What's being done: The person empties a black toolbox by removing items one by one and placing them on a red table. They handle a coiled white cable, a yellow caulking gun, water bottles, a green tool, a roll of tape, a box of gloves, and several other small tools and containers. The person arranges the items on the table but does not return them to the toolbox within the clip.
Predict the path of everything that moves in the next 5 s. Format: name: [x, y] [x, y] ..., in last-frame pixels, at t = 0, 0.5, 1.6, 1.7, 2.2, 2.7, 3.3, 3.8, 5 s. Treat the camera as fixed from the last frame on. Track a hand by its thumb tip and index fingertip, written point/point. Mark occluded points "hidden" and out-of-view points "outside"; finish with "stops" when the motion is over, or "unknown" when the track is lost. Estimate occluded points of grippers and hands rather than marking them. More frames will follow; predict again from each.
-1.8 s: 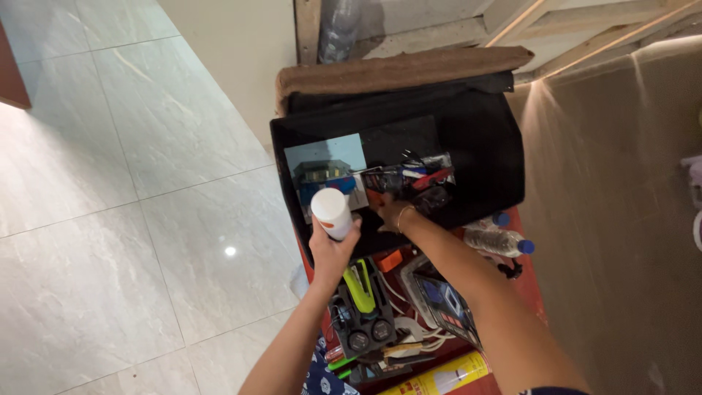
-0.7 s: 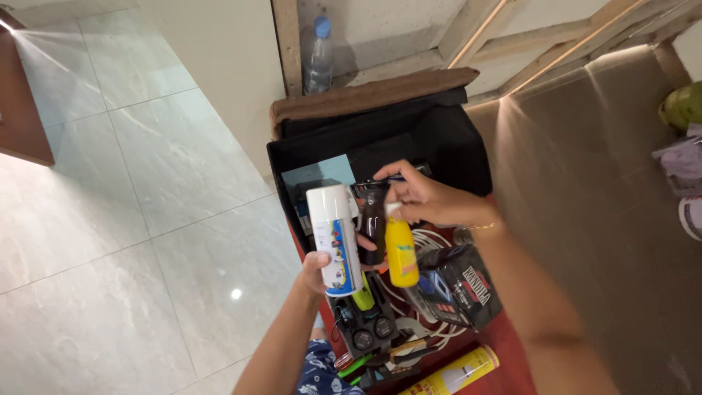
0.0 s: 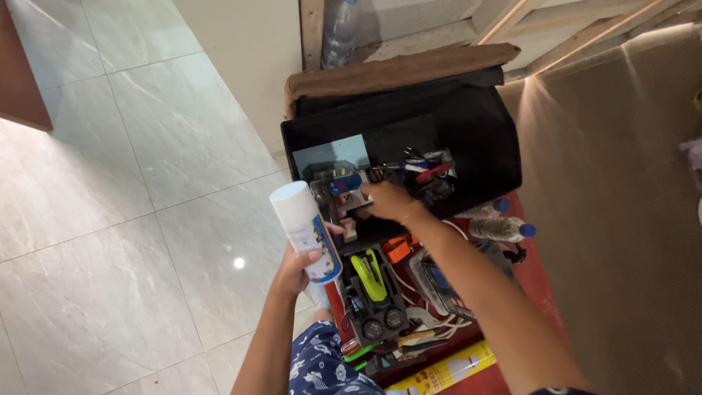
white spray can: [306, 233] [307, 249] outside outside outside outside outside outside outside
black spray bottle: [327, 208] [323, 222] outside outside outside outside outside outside outside
yellow spray bottle: hidden hidden outside outside outside outside outside hidden [422, 364]
gold bottle with cream cap: hidden hidden outside outside outside outside outside [401, 378] [397, 358]
left hand: [317, 255]/[334, 229] [317, 269]/[329, 240] outside outside outside outside outside outside outside/[361, 392]
right hand: [361, 210]/[364, 196] [361, 216]/[362, 202] outside outside outside outside outside outside/[409, 390] [423, 368]/[420, 357]

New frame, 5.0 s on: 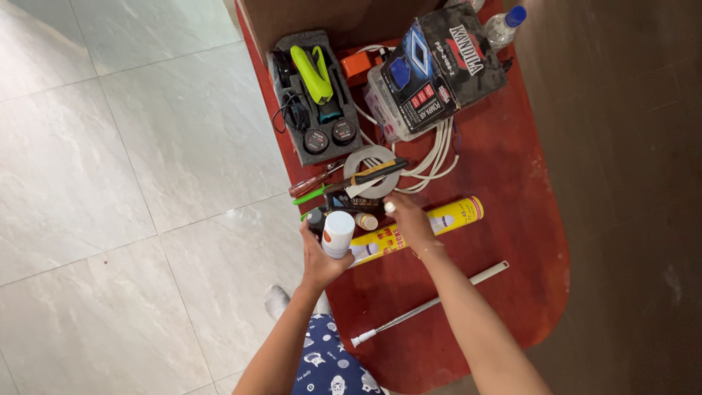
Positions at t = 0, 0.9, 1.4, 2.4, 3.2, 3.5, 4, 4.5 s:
white spray can: [337, 235] [370, 251] [345, 226] [355, 248] [366, 237] stops
black spray bottle: [315, 221] [374, 227] [423, 201] hidden [403, 264] hidden hidden hidden
yellow spray bottle: [391, 210] [388, 216] [387, 219] [386, 232] [393, 223] stops
left hand: [349, 251]/[312, 214] [372, 274]/[361, 218] [356, 234]/[345, 208] [357, 263]/[336, 219] [234, 167]/[185, 92] [238, 79]/[200, 4] outside outside
right hand: [391, 214]/[387, 200] [380, 233]/[367, 211] [431, 199]/[438, 188] [381, 250]/[393, 230] [255, 119]/[277, 90] [271, 28]/[291, 8] outside [373, 32]/[371, 13]

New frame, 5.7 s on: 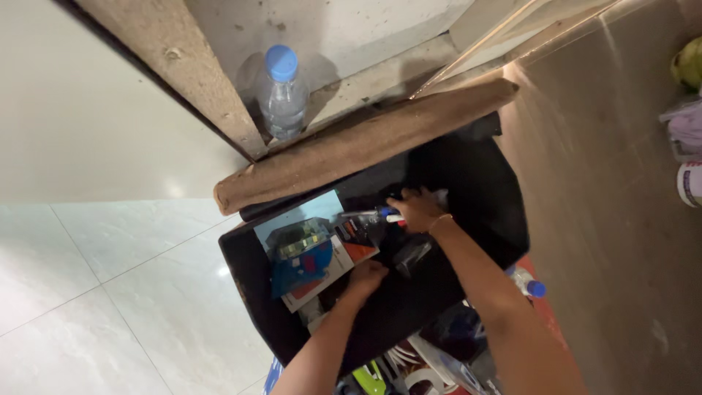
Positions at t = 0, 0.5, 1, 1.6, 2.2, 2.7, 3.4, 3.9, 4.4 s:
long grey and orange blister package: [371, 233] [385, 238] [556, 300] outside outside outside outside outside outside
black power adapter with cord: [412, 255] [425, 271] [484, 350] outside outside outside outside outside outside
red utility knife: [406, 224] [448, 249] [512, 384] outside outside outside outside outside outside
blue soldering iron: [385, 212] [442, 233] outside outside outside outside outside hidden hidden
small white tube: [395, 218] [450, 243] outside outside outside hidden hidden hidden hidden
left hand: [385, 270]/[379, 267] [409, 295]/[392, 254] outside/[401, 379] outside outside outside outside outside outside
right hand: [406, 231]/[387, 199] [441, 272]/[444, 209] outside/[536, 369] outside outside outside outside outside outside

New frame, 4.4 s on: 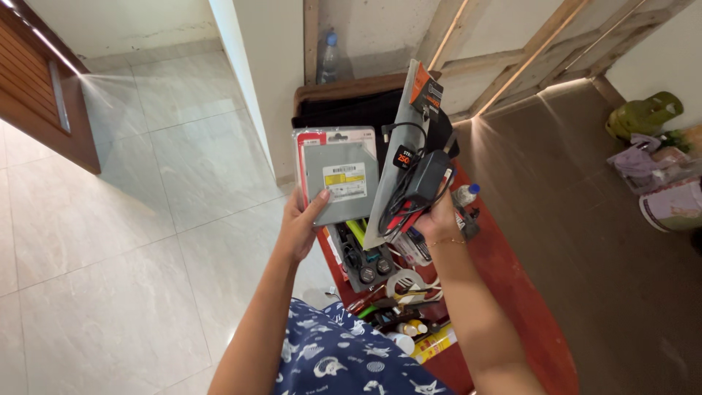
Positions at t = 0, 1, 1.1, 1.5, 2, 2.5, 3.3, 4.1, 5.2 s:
red-edged blister pack with grey disc drive: [339, 176] [477, 197] [469, 203] [452, 192] [466, 207] [440, 262] [433, 304] [494, 309] [494, 309]
long grey and orange blister package: [404, 151] [518, 208] [512, 206] [475, 192] [491, 213] [474, 263] [445, 301] [462, 292] [493, 305]
black power adapter with cord: [428, 178] [531, 228] [523, 224] [480, 207] [500, 231] [485, 286] [445, 319] [450, 314] [426, 281]
red utility knife: [404, 216] [508, 258] [505, 253] [481, 233] [491, 260] [475, 316] [443, 350] [472, 355] [478, 346]
blue soldering iron: hidden [553, 231] [548, 225] [514, 202] [525, 226] [511, 280] [486, 326] [506, 313] [520, 336]
small white tube: hidden [556, 240] [551, 234] [517, 211] [529, 234] [515, 289] [484, 336] [505, 321] [517, 338]
left hand: [324, 194]/[323, 178] [461, 224]/[459, 218] [451, 227]/[445, 220] [443, 223]/[440, 218] [432, 239]/[425, 227] [412, 284]/[402, 270] [415, 298]/[400, 284] [445, 326]/[449, 313] [431, 286]/[419, 269]
right hand: [434, 169]/[423, 166] [539, 231]/[528, 225] [529, 224]/[520, 220] [490, 210]/[495, 205] [506, 231]/[500, 226] [495, 282]/[490, 274] [457, 325]/[460, 323] [483, 330]/[481, 318] [493, 326]/[494, 325]

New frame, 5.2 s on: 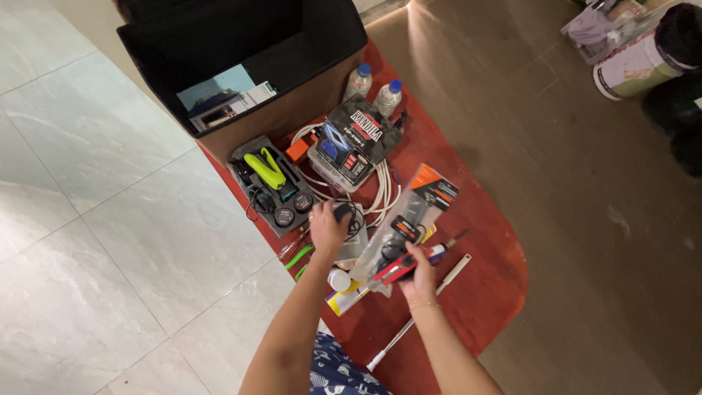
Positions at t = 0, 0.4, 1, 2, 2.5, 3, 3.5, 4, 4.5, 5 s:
long grey and orange blister package: [407, 225] [349, 213] [315, 196] [318, 179] stops
red utility knife: [397, 268] [365, 257] [370, 271] [359, 264] [369, 264] [389, 253] [377, 270] [384, 254] [382, 208] [380, 220]
blue soldering iron: [437, 250] [400, 230] [388, 229] [367, 224] [378, 225] [404, 211] [369, 216] [341, 223] [342, 237] [370, 237]
small white tube: [434, 252] hidden hidden [353, 229] [354, 229] [305, 197] [293, 205] [290, 195] [295, 211] [333, 212]
left hand: [348, 217]/[332, 202] [338, 230]/[333, 221] [310, 205]/[287, 197] [356, 239]/[352, 235] [357, 240]/[353, 239] [327, 202]/[328, 198] [310, 201]/[323, 207] [322, 193]/[325, 197] [322, 200]/[330, 204] [353, 207]/[362, 209]
right hand: [409, 246]/[413, 244] [369, 238]/[374, 234] [360, 254]/[371, 230] [356, 245]/[353, 238] [369, 244]/[366, 227] [390, 230]/[389, 222] [367, 242]/[359, 224] [399, 221]/[377, 220] [387, 230]/[389, 215] [360, 256]/[370, 221]

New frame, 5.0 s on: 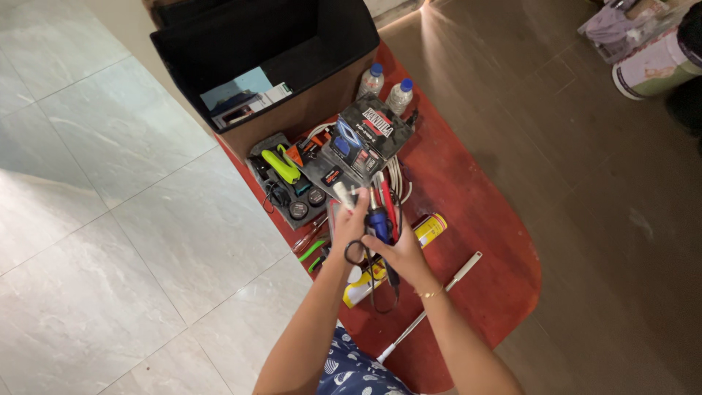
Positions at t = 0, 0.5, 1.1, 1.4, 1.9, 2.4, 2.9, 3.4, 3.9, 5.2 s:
red utility knife: [388, 204] [418, 200] hidden hidden hidden hidden hidden hidden hidden hidden
blue soldering iron: [378, 223] [422, 213] [399, 209] [401, 219] [401, 219] [401, 219] [401, 219] hidden hidden hidden
blue plastic pouch: [233, 103] [233, 103] [233, 103] [233, 103] [233, 103] [233, 103] [233, 103] [227, 95] [231, 95] [159, 70]
green camouflage packet: hidden hidden [236, 93] [236, 93] [236, 93] [236, 93] [236, 93] [247, 108] [249, 97] [127, 57]
left hand: [362, 192]/[371, 195] [364, 197]/[361, 200] [364, 209]/[361, 213] [356, 200]/[356, 198] [236, 165]/[242, 158] [185, 138]/[191, 131] [203, 87]/[200, 75] [218, 85]/[221, 70] [205, 71]/[204, 57] [128, 78]/[131, 64]
right hand: [368, 236]/[379, 205] [406, 212]/[415, 207] [385, 203]/[407, 197] [364, 204]/[373, 195] [256, 172]/[262, 159] [216, 130]/[223, 121] [250, 102]/[254, 97] [254, 105]/[274, 103] [250, 103]/[262, 106] [159, 72]/[182, 37]

